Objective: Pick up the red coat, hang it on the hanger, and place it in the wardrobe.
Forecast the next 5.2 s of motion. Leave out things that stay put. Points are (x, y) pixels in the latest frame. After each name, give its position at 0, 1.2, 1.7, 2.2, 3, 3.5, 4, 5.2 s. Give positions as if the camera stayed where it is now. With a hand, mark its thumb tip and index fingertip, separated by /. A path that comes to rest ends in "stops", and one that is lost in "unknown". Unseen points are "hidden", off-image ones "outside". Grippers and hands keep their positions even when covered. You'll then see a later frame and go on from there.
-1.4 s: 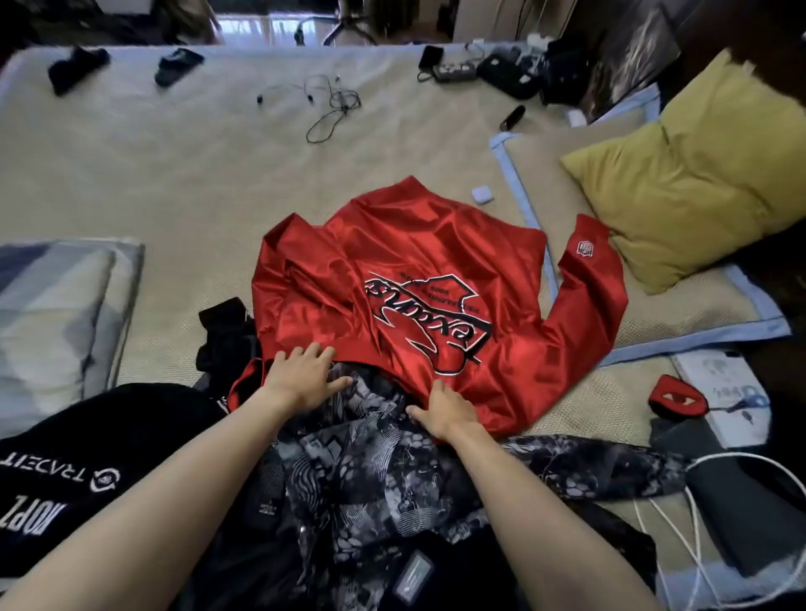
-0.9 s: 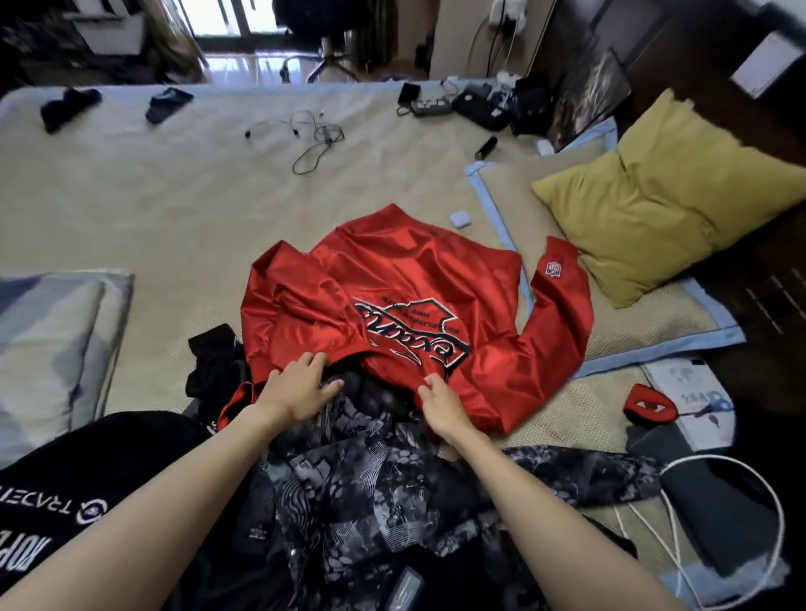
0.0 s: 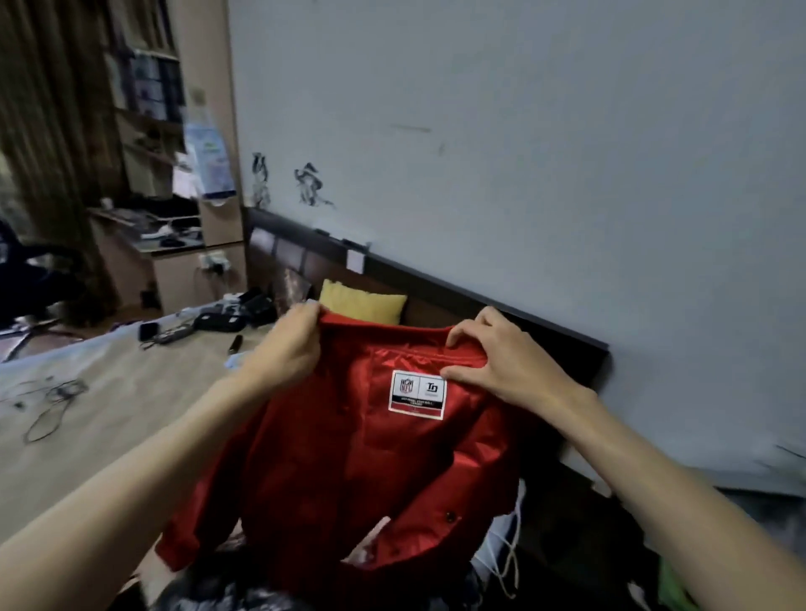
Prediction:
red satin jacket: (365, 460) outside outside outside outside outside outside outside
left hand: (310, 330)/(323, 325) outside outside unknown
right hand: (436, 377)/(445, 349) outside outside unknown

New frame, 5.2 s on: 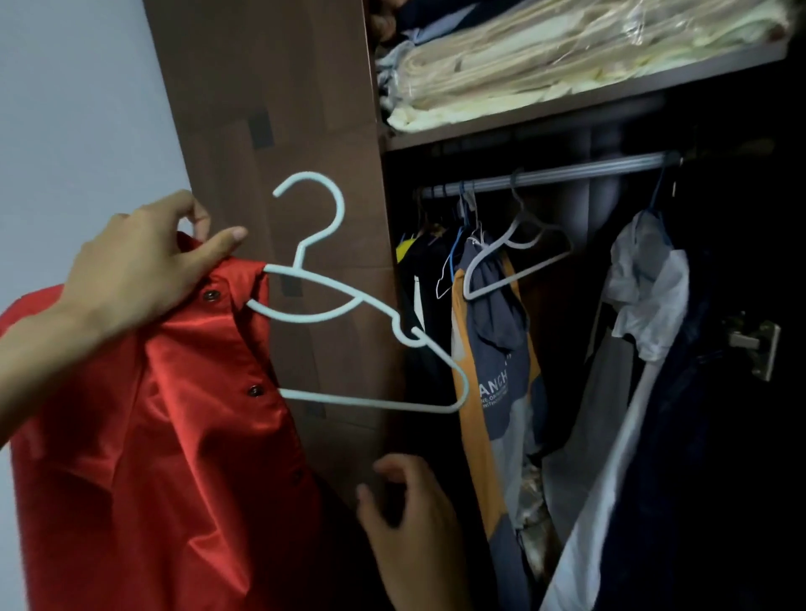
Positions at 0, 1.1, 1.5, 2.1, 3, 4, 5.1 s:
red satin jacket: (170, 454) (292, 514) (322, 503) (303, 498) (355, 510) (307, 565) (304, 557)
pale green plastic hanger: (302, 330) (260, 396) (320, 382) (328, 356) (322, 332) (340, 367) (339, 302)
left hand: (248, 223)/(199, 241) (227, 332)/(185, 316) (293, 335)/(246, 343) (304, 319)/(247, 318) (303, 295)/(262, 338) (277, 339)/(278, 336) (286, 343)/(271, 331)
right hand: (359, 488)/(373, 469) (407, 313)/(400, 329) (401, 291)/(435, 322) (442, 299)/(465, 330) (369, 454)/(358, 337) (308, 503)/(331, 469) (283, 416)/(318, 376)

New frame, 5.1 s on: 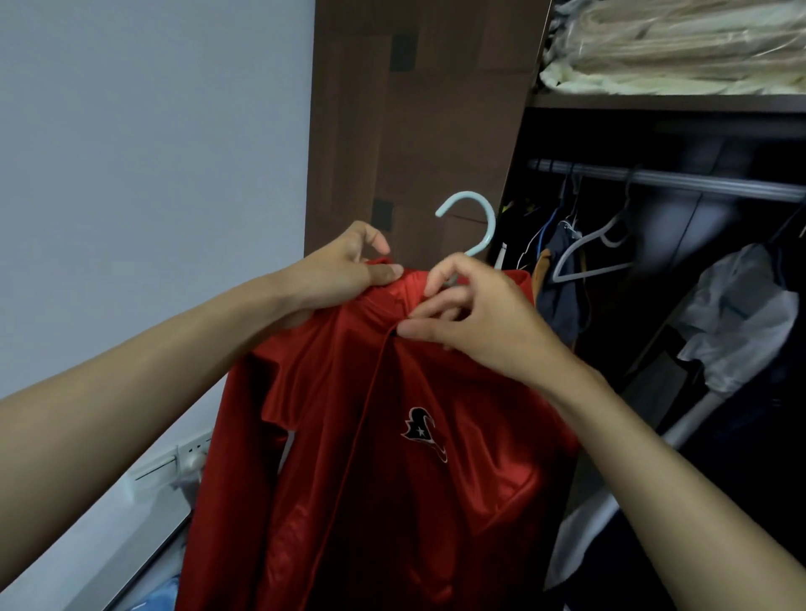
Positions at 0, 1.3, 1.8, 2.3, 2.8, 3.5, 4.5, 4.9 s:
red satin jacket: (384, 447) (433, 482) (445, 493) (439, 456) (453, 496) (511, 524) (522, 529) (623, 570)
pale green plastic hanger: (472, 239) (502, 347) (508, 354) (524, 347) (522, 360) (568, 378) (628, 416) outside
left hand: (402, 265)/(389, 250) (379, 305)/(363, 325) (455, 332)/(467, 312) (440, 247)/(429, 276) (474, 352)/(456, 353) (497, 346)/(516, 345) (552, 352)/(566, 353) (606, 312)/(602, 311)
right hand: (400, 326)/(436, 301) (513, 213)/(526, 261) (522, 228)/(538, 274) (573, 243)/(582, 282) (540, 236)/(551, 284) (576, 243)/(579, 288) (620, 389)/(567, 403) outside/(692, 430)

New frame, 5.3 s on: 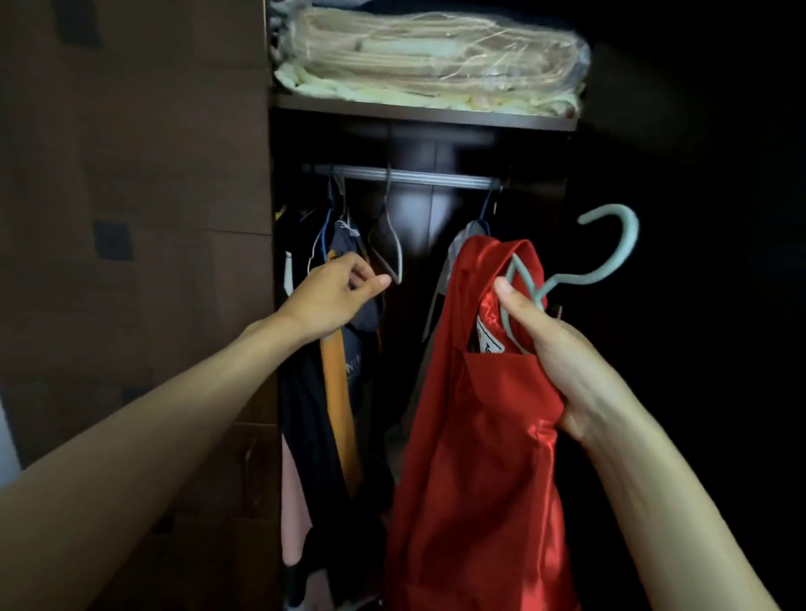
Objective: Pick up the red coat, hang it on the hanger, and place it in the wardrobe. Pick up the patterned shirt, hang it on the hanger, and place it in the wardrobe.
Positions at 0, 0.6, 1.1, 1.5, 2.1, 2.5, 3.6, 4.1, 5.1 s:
red satin jacket: (485, 447) (409, 316) (400, 334) (411, 282) stops
pale green plastic hanger: (531, 302) (437, 191) (423, 195) stops
left hand: (387, 278)/(372, 282) (382, 233)/(364, 241) (349, 244)/(331, 252) (298, 267)/(272, 281) unknown
right hand: (492, 287)/(470, 305) (405, 196)/(407, 208) (394, 211)/(394, 225) (328, 224)/(341, 220) unknown

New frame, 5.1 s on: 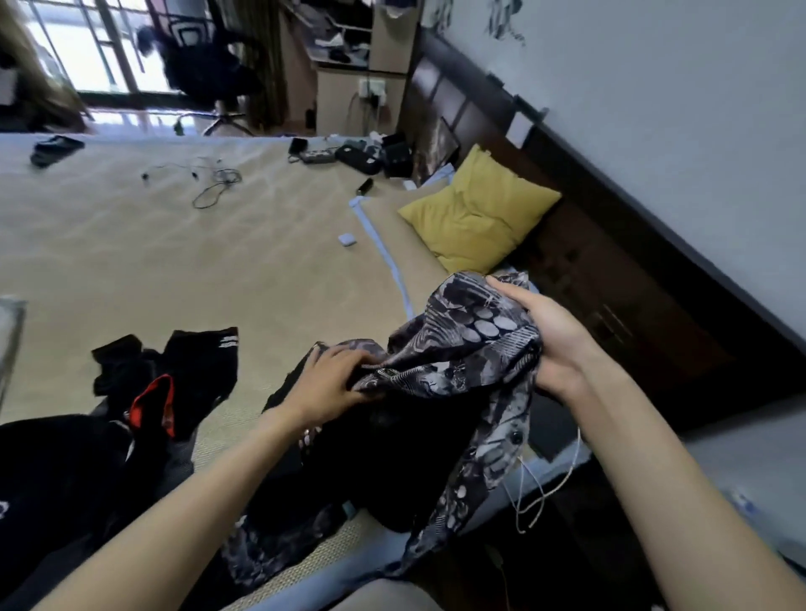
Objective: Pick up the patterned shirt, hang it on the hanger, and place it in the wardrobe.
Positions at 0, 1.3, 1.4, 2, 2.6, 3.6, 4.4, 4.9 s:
black and gray patterned shirt: (409, 416) (503, 403) (566, 396) outside outside hidden hidden hidden
left hand: (382, 391)/(378, 366) (618, 234)/(566, 250) (703, 227)/(643, 240) outside unknown
right hand: (484, 283)/(451, 297) (649, 373)/(638, 372) (737, 380)/(727, 376) outside unknown

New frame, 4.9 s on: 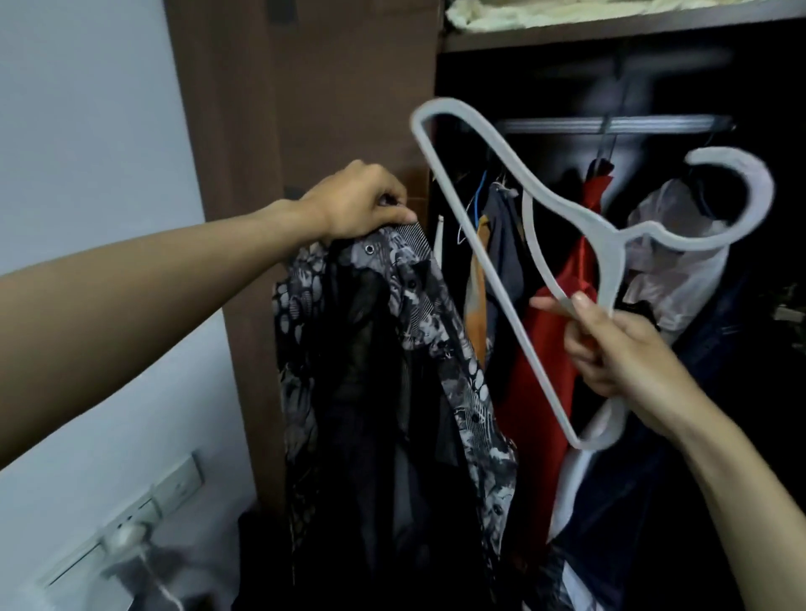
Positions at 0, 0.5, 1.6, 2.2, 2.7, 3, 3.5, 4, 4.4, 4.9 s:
black and gray patterned shirt: (384, 409) (372, 410) (407, 383) (469, 427) (532, 469) (484, 488) (364, 435) (245, 412) (262, 426) (337, 488)
white plastic hanger: (560, 271) (503, 364) (450, 361) (561, 347) (617, 387) (579, 368) (491, 321) (411, 274) (296, 278) (373, 321)
left hand: (416, 217)/(394, 223) (400, 213)/(386, 222) (537, 166)/(520, 181) (676, 254)/(647, 258) (684, 359)/(596, 309) (568, 293)/(552, 290) (459, 231)/(429, 252) (368, 191)/(345, 216) (250, 210)/(232, 227) (346, 315)/(318, 345)
right hand: (578, 289)/(536, 300) (538, 385)/(521, 396) (438, 358)/(427, 359) (561, 361)/(547, 373) (598, 390)/(582, 375) (604, 394)/(593, 402) (548, 454)/(591, 408) (398, 456)/(389, 434) (460, 349)/(450, 341) (388, 347)/(386, 367)

